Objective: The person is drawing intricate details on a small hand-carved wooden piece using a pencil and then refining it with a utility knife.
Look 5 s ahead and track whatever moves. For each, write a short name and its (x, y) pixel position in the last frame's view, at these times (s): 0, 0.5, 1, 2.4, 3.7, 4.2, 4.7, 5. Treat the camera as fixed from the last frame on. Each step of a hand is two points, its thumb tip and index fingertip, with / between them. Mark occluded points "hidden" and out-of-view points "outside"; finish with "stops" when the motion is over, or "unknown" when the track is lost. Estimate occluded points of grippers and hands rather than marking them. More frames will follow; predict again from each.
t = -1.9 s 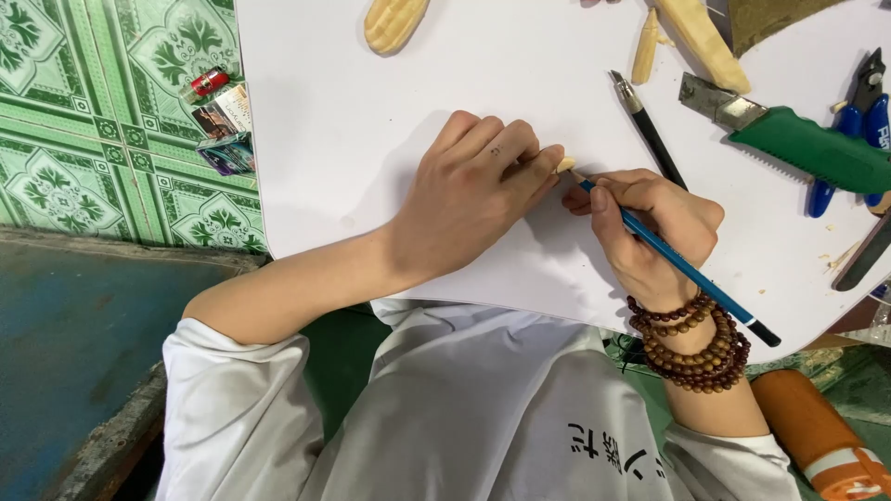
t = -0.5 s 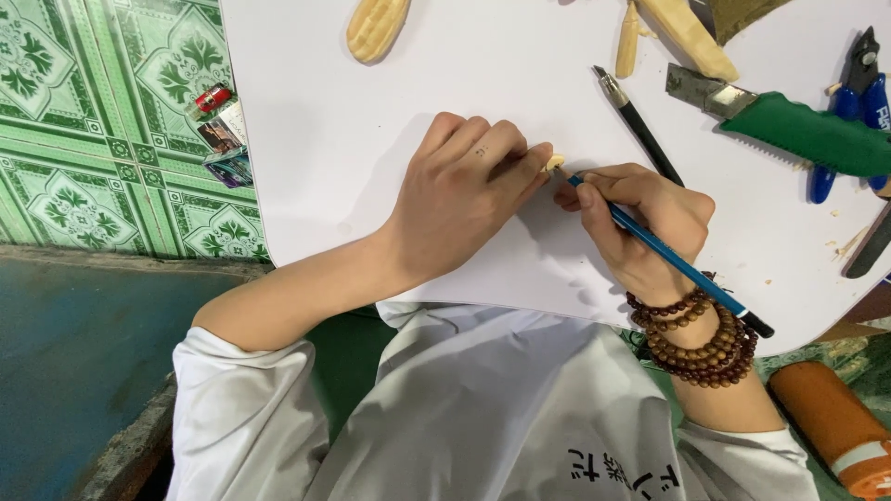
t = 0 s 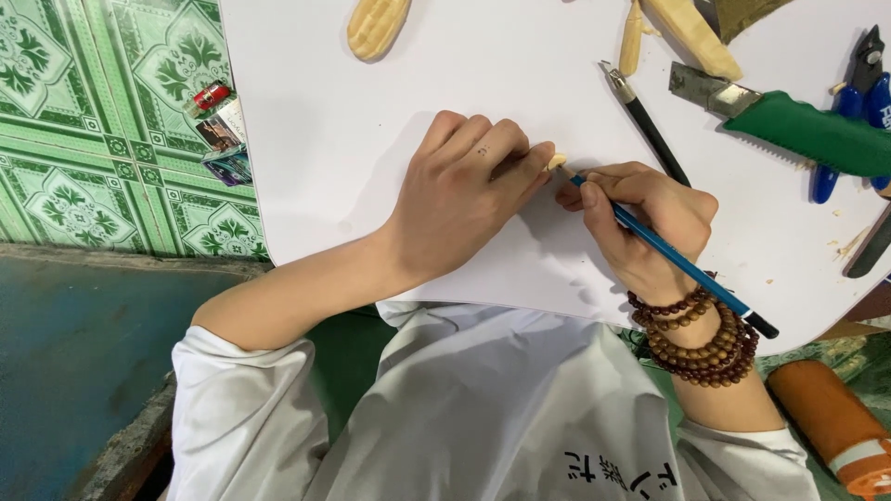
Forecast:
left hand: (537, 151)/(539, 150) (538, 155)/(539, 152) (539, 152)/(540, 150) (538, 152)/(538, 152) (550, 140)/(515, 156) (533, 149)/(524, 158) (531, 146)/(517, 161) (534, 145)/(525, 157)
right hand: (591, 181)/(605, 203) (592, 182)/(606, 201) (593, 181)/(608, 201) (591, 180)/(603, 199) (602, 176)/(606, 185) (592, 181)/(600, 192) stops

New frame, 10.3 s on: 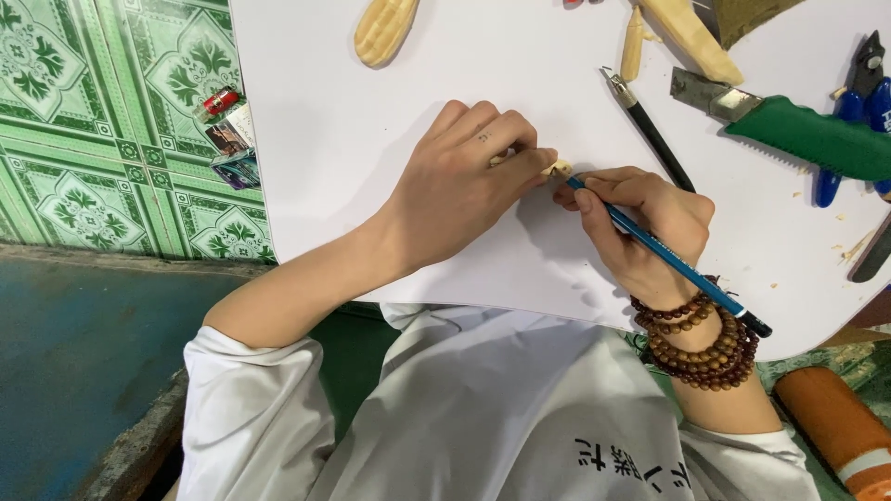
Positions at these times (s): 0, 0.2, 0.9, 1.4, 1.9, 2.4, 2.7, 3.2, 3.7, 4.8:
blue pencil with black end: (663, 252) (664, 250) (698, 242) (686, 242) (653, 253) (649, 255) (648, 254) (654, 253) (688, 246) (688, 248)
small carved wooden fish-shaped piece: (554, 167) (551, 169) (549, 175) (549, 176) (541, 171) (542, 176) (542, 177) (542, 177) (543, 157) (541, 151)
left hand: (542, 155)/(536, 162) (544, 155)/(540, 161) (546, 154)/(540, 166) (550, 167)/(546, 170) (528, 166)/(541, 164) (523, 160)/(533, 176) (517, 152)/(534, 174) (524, 155)/(534, 176) (503, 156)/(540, 150) (532, 141)/(549, 135)
right hand: (581, 190)/(602, 201) (585, 190)/(605, 198) (613, 178)/(620, 169) (626, 177)/(611, 160) (588, 196)/(592, 184) (574, 204)/(576, 194) (572, 204)/(576, 197) (586, 193)/(582, 187) (619, 183)/(608, 180) (607, 183)/(603, 171)

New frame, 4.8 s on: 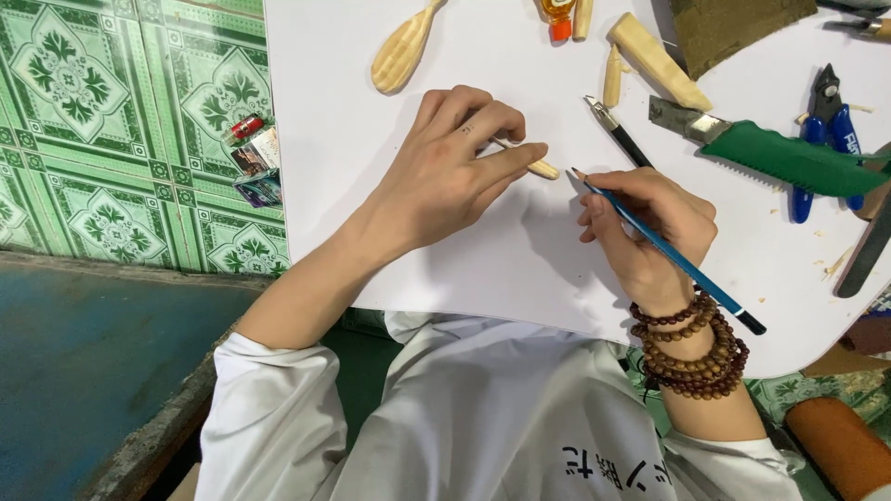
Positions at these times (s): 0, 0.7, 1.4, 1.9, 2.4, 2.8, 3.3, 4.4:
blue pencil with black end: (667, 250) (661, 246) (659, 249) (650, 249) stops
left hand: (525, 156)/(540, 150) (525, 163)/(530, 148) (525, 162)/(530, 160) (519, 154)/(530, 166) stops
right hand: (593, 193)/(589, 182) (597, 192)/(590, 180) (590, 199)/(591, 184) (581, 200)/(579, 187) (579, 202)/(574, 189) stops

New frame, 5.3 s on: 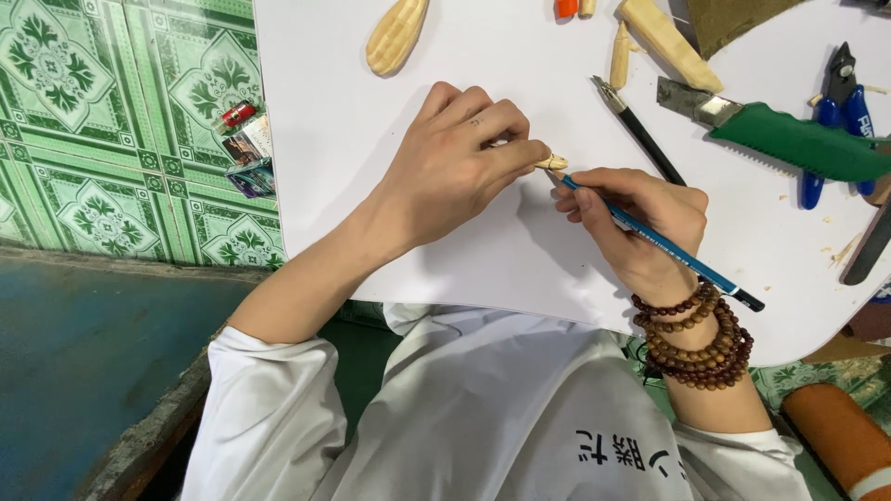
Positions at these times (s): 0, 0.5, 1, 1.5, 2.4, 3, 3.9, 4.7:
blue pencil with black end: (656, 238) (654, 237) (674, 232) (677, 230) (700, 232) (661, 244) (673, 247) (662, 244)
left hand: (520, 140)/(536, 154) (535, 145)/(535, 156) (532, 145)/(535, 155) (534, 160)/(533, 151) (555, 173)/(541, 147) (544, 160)/(536, 150) (512, 142)/(543, 152) (511, 141)/(545, 151)
right hand: (581, 190)/(572, 178) (583, 190)/(577, 174) (601, 180)/(593, 170) (597, 177)/(598, 165) (598, 175)/(601, 176) (584, 184)/(590, 185) (591, 183)/(585, 179) (577, 187)/(576, 181)

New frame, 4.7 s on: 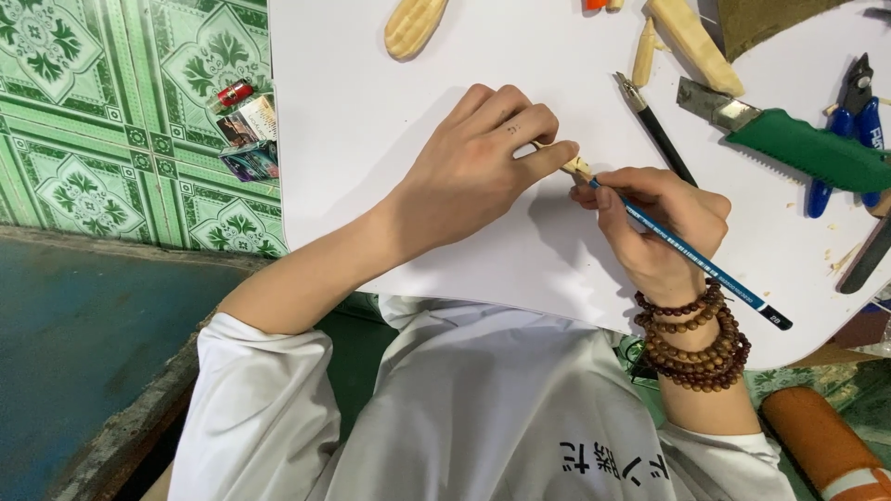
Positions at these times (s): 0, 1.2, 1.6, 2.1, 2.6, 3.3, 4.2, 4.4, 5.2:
blue pencil with black end: (682, 246) (690, 246) (703, 243) (687, 243) stops
left hand: (532, 134)/(567, 146) (537, 137)/(570, 146) (550, 141)/(565, 141) (534, 134)/(566, 142) (540, 140)/(566, 143) (535, 133)/(563, 142) (537, 135)/(565, 142) (532, 131)/(562, 142) (558, 152)/(551, 154)
right hand: (598, 185)/(596, 179) (601, 184)/(603, 177) (618, 178)/(618, 170) (609, 179)/(608, 172) stops

